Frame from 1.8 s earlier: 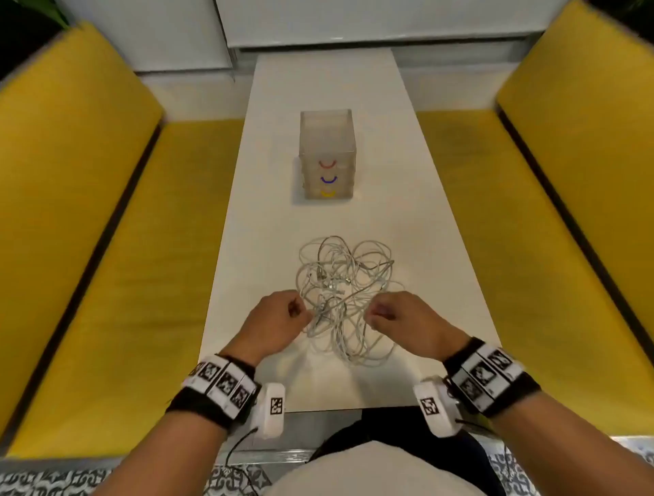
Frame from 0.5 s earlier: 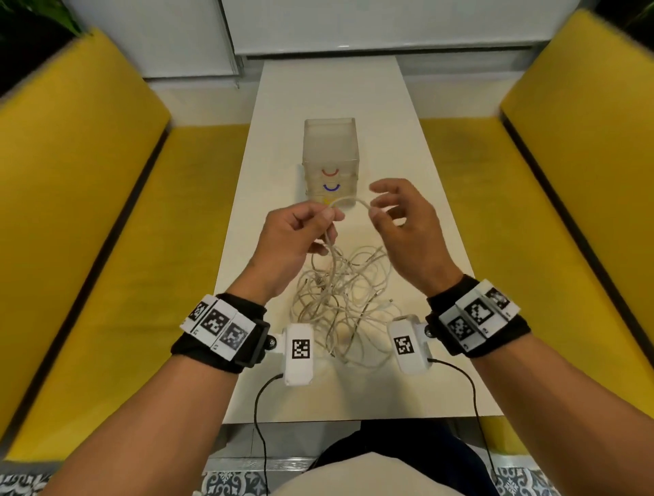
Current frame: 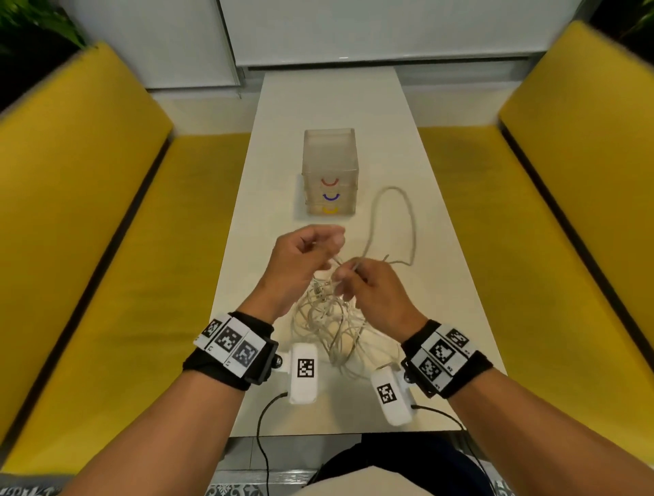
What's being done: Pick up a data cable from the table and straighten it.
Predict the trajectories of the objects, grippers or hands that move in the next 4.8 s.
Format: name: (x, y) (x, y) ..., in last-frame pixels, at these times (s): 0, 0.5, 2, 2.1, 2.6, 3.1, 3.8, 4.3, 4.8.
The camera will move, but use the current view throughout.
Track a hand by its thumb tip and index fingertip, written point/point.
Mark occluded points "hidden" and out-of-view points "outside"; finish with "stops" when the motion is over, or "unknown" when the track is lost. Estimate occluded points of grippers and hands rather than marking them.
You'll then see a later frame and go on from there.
bunch of white data cables: (333, 312) (342, 305) (338, 310) (343, 312) (344, 302) (353, 291) (350, 294) (340, 299) (344, 295)
left hand: (339, 239)/(342, 234) (296, 253)/(301, 277) (121, 131)/(152, 151) (113, 136)/(146, 155) (199, 153)/(222, 176) (364, 167)/(350, 189) (357, 200)/(338, 219) (242, 128)/(245, 160) (180, 165)/(196, 176)
right hand: (342, 271)/(336, 283) (418, 198)/(405, 202) (430, 244)/(449, 263) (439, 244)/(454, 269) (401, 204)/(390, 210) (366, 162)/(348, 146) (358, 199)/(350, 201) (425, 185)/(414, 194) (502, 209)/(493, 210)

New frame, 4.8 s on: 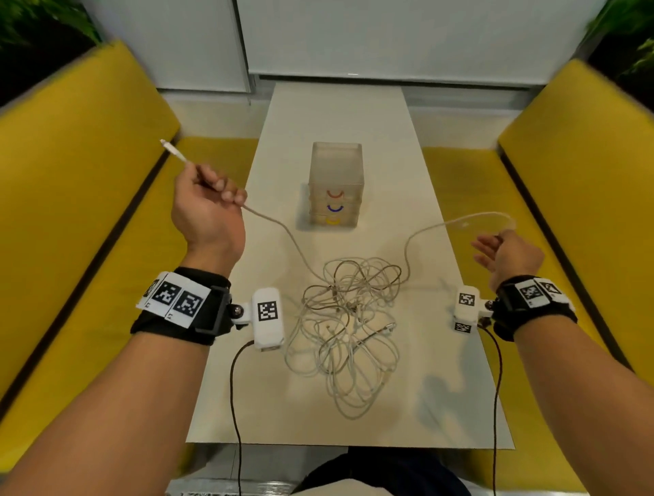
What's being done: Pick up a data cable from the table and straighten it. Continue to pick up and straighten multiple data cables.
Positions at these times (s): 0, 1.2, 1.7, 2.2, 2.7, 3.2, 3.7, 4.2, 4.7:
bunch of white data cables: (345, 307) (346, 291) (345, 293) (333, 290) (343, 303) (342, 317) (350, 303) (352, 304) (356, 309)
left hand: (197, 169)/(213, 181) (228, 206)/(237, 218) (230, 213)/(238, 226) (232, 215)/(241, 231) (278, 221)/(291, 231) (285, 195)/(303, 221) (180, 155)/(207, 173) (170, 143)/(201, 163) (196, 157)/(223, 177)
right hand: (501, 233)/(492, 233) (326, 330)/(319, 326) (285, 344)/(294, 327) (328, 313)/(310, 315) (387, 221)/(377, 227) (335, 269)/(335, 284) (385, 285)/(402, 304) (414, 273)/(409, 286) (524, 99)/(504, 90)

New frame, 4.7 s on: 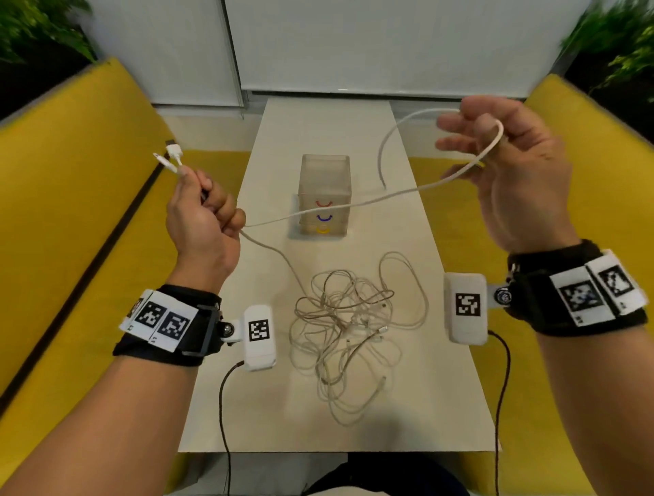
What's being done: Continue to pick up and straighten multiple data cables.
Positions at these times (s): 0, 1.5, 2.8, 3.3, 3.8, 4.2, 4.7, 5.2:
bunch of white data cables: (337, 312) (339, 315) (331, 312) (326, 313) (333, 299) (338, 308) (340, 295) (333, 309)
left hand: (185, 170)/(210, 189) (205, 205)/(223, 237) (298, 217)/(325, 223) (266, 194)/(286, 210) (219, 160)/(243, 176) (225, 169)/(248, 185) (222, 168)/(246, 184) (189, 166)/(213, 179)
right hand: (482, 116)/(465, 108) (372, 406)/(373, 395) (313, 235)/(309, 243) (308, 273)/(315, 263) (346, 321)/(346, 334) (366, 228)/(352, 235) (385, 190)/(380, 176) (376, 322)/(378, 334)

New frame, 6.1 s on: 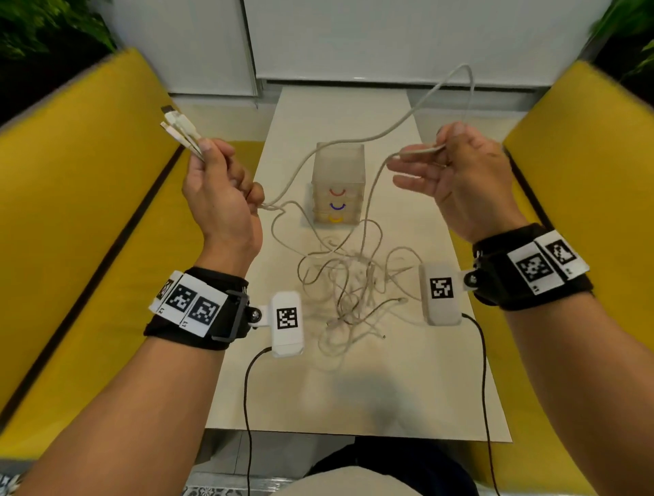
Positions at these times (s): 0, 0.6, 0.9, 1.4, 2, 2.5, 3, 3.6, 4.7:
bunch of white data cables: (342, 271) (339, 283) (337, 282) (335, 276) (335, 281) (332, 277) (326, 286) (346, 284) (336, 288)
left hand: (209, 142)/(233, 157) (203, 145)/(229, 180) (225, 151)/(236, 193) (241, 185)/(239, 213) (254, 215)/(253, 230) (242, 212)/(243, 227) (230, 209)/(229, 224) (238, 205)/(239, 221) (261, 200)/(262, 214)
right hand: (451, 128)/(436, 144) (428, 161)/(417, 161) (389, 226)/(375, 220) (374, 317)/(361, 316) (354, 317)/(350, 316) (350, 310)/(347, 310) (381, 296)/(372, 302) (413, 309)/(410, 301) (389, 293)/(388, 297)

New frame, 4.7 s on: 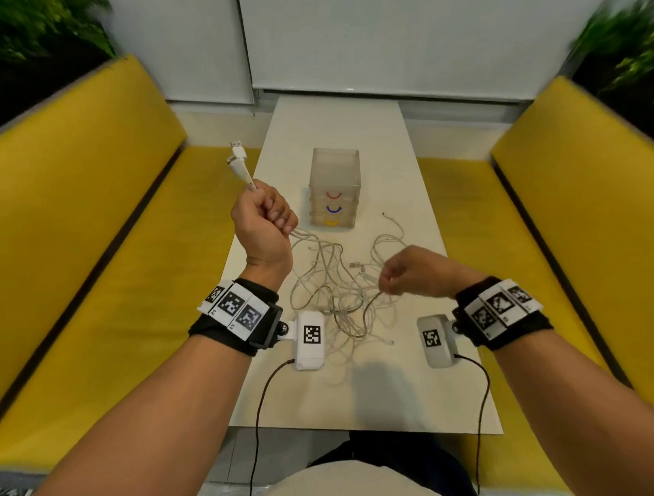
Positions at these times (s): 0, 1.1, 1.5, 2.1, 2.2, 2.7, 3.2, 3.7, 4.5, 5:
bunch of white data cables: (335, 281) (340, 278) (322, 269) (328, 273) (333, 270) (337, 269) (340, 260) (344, 276) (350, 273) (341, 271)
left hand: (266, 195)/(266, 209) (245, 167)/(252, 179) (292, 174)/(303, 176) (314, 174)/(331, 178) (309, 176)/(327, 178) (288, 137)/(309, 159) (233, 78)/(266, 102) (225, 111)/(239, 140) (235, 113)/(250, 142) (219, 139)/(231, 163)
right hand: (385, 287)/(384, 291) (458, 103)/(446, 80) (314, 174)/(315, 174) (320, 175)/(311, 172) (322, 176)/(305, 170) (322, 214)/(334, 202) (351, 242)/(357, 256) (382, 234)/(378, 263) (451, 69)/(422, 84) (399, 264)/(382, 263)

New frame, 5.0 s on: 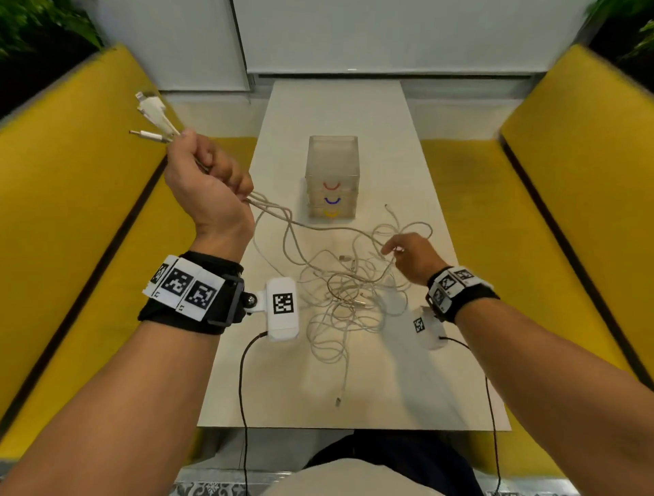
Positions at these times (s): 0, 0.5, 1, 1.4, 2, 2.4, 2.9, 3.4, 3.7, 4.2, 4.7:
bunch of white data cables: (337, 271) (337, 270) (346, 279) (333, 275) (327, 268) (328, 275) (327, 263) (331, 257) (333, 254) (333, 250) (323, 251)
left hand: (194, 137)/(208, 164) (227, 170)/(223, 190) (235, 190)/(230, 208) (250, 199)/(266, 207) (297, 188)/(307, 192) (300, 184)/(312, 195) (204, 124)/(227, 139) (189, 96)/(218, 115) (193, 100)/(221, 119) (196, 106)/(224, 124) (171, 129)/(200, 144)
right hand: (400, 258)/(382, 257) (364, 318)/(346, 317) (352, 369)/(347, 372) (354, 276)/(352, 281) (312, 196)/(311, 199) (312, 208)/(325, 195) (363, 262)/(363, 270) (375, 278)/(374, 283) (394, 212)/(380, 223) (430, 128)/(414, 139) (389, 285)/(395, 299)

